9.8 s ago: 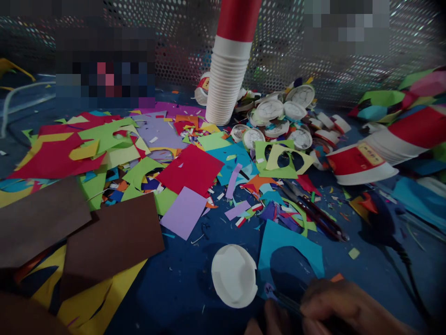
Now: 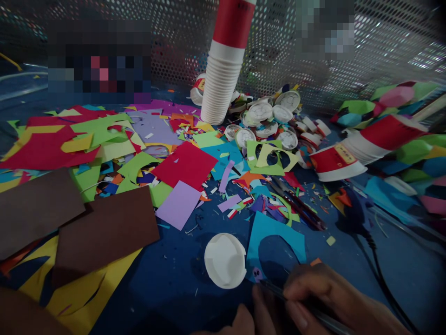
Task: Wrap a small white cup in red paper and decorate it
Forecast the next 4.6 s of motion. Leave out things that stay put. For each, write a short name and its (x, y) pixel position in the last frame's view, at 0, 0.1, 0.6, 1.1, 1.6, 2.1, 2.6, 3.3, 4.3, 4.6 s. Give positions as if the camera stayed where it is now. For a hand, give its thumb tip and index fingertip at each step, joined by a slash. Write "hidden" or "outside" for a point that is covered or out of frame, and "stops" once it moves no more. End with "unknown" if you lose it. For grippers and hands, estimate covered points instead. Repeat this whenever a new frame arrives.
clear pen with black tip: hidden hidden hidden outside outside (326, 325) (378, 328) hidden outside outside
narrow purple paper strip: hidden hidden hidden (257, 277) (280, 319) (297, 318) (327, 317) hidden hidden hidden
yellow paper with cutouts: (80, 287) (80, 287) (80, 287) (80, 287) (80, 287) (80, 287) (80, 287) (80, 287) (80, 287) (75, 258)

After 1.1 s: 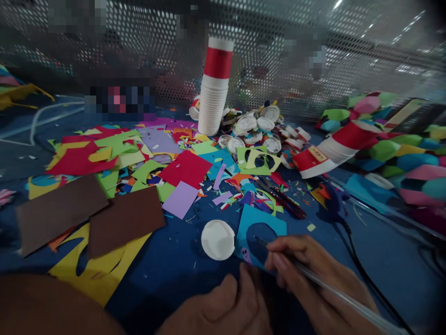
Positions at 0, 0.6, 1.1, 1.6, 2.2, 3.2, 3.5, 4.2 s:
clear pen with black tip: (328, 288) (310, 311) (297, 284) (323, 271) (377, 242) outside (132, 303) (188, 238)
narrow purple paper strip: (246, 256) (260, 280) (265, 267) (272, 248) hidden hidden hidden (78, 16)
small purple paper square: hidden hidden hidden outside outside hidden hidden (175, 228)
yellow paper with cutouts: (98, 263) (98, 263) (98, 263) (98, 263) (98, 263) (98, 263) (100, 242) (88, 275)
left hand: (253, 321)/(263, 296) outside/(272, 327) outside (288, 237)/(289, 208) (256, 239)/(255, 234) unknown
right hand: (279, 258)/(273, 253) (282, 272)/(265, 261) (259, 257)/(254, 241) unknown

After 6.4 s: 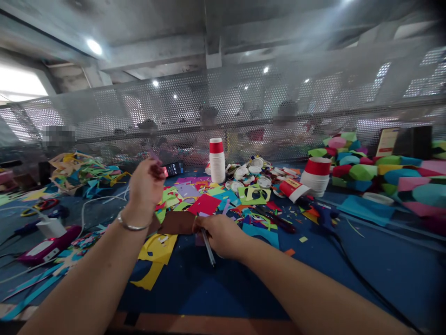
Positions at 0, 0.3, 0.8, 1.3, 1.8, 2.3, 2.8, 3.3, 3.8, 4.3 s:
clear pen with black tip: (207, 245) (208, 243) (206, 246) (205, 247) (217, 231) (252, 224) (253, 228) (256, 225) (254, 210) (252, 213)
narrow purple paper strip: (156, 158) (78, 146) (104, 160) (116, 170) (112, 175) (114, 171) (125, 178) (130, 172) (202, 202) (210, 207)
blue paper with round hole: (262, 235) (262, 235) (262, 235) (262, 235) (262, 235) (262, 235) (262, 235) (257, 247) (248, 226) (245, 231)
left hand: (157, 163)/(153, 162) (101, 162)/(93, 155) (125, 172)/(114, 167) (125, 180)/(123, 175) (120, 179)/(117, 175) (117, 178)/(118, 177) (124, 177)/(125, 177) (136, 178)/(135, 178) (205, 210)/(200, 205) (213, 209)/(208, 208)
right hand: (203, 234)/(197, 232) (203, 234)/(194, 232) (204, 235)/(194, 232) (203, 235)/(194, 234) (214, 217)/(206, 216) (245, 223)/(242, 221) (247, 235)/(243, 227) (248, 225)/(244, 223) (245, 205)/(242, 202) (232, 205)/(231, 206)

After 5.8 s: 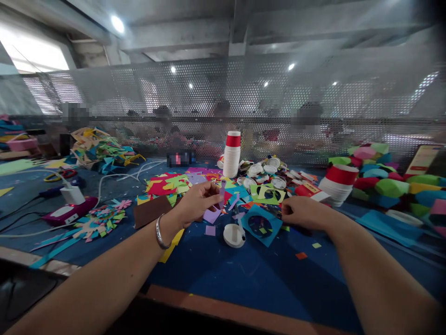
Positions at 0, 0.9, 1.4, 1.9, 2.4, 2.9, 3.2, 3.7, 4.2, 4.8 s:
narrow purple paper strip: (222, 194) (222, 190) (225, 197) (235, 201) (231, 205) (219, 202) (214, 214) (223, 221) stops
dark-handled scissors: (285, 215) (258, 202) (249, 206) (249, 206) (249, 206) (257, 205) (263, 210) (265, 214) (267, 217) (270, 223)
left hand: (226, 198)/(220, 198) (227, 197)/(221, 190) (231, 201)/(231, 188) (235, 212)/(240, 196) (234, 213)/(242, 198) (225, 214)/(230, 198) (221, 224)/(228, 210) (218, 222)/(219, 219) (225, 229)/(224, 225) (225, 224)/(219, 224)
right hand: (287, 218)/(289, 219) (253, 197)/(259, 200) (242, 204)/(243, 210) (241, 208)/(243, 212) (242, 208)/(245, 213) (251, 210)/(260, 212) (256, 211)/(265, 214) (257, 214)/(266, 217) stops

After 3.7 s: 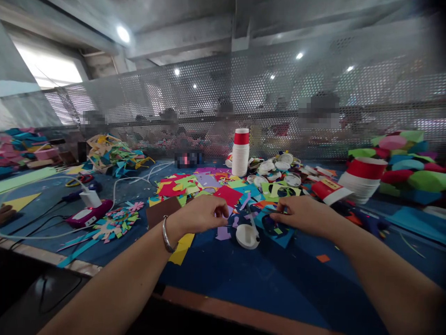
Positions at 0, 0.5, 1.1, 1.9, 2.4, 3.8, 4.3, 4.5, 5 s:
brown paper rectangle: (191, 206) (191, 206) (191, 206) hidden hidden (200, 207) (201, 176) (213, 176) (212, 171)
dark-handled scissors: (280, 213) (282, 217) (286, 223) (292, 233) stops
left hand: (230, 223)/(231, 219) (238, 230)/(236, 226) (237, 224)/(231, 225) (225, 228)/(226, 219) (223, 240)/(223, 229) (189, 217)/(200, 195) (199, 172)/(195, 172) (211, 175)/(206, 174) (214, 175)/(207, 172)
right hand: (271, 214)/(281, 217) (271, 216)/(282, 216) (271, 218)/(281, 216) (274, 217)/(283, 215) (274, 217)/(282, 216) (273, 216)/(281, 215) (288, 205)/(295, 207) (306, 206)/(312, 208) (381, 233)/(387, 240)

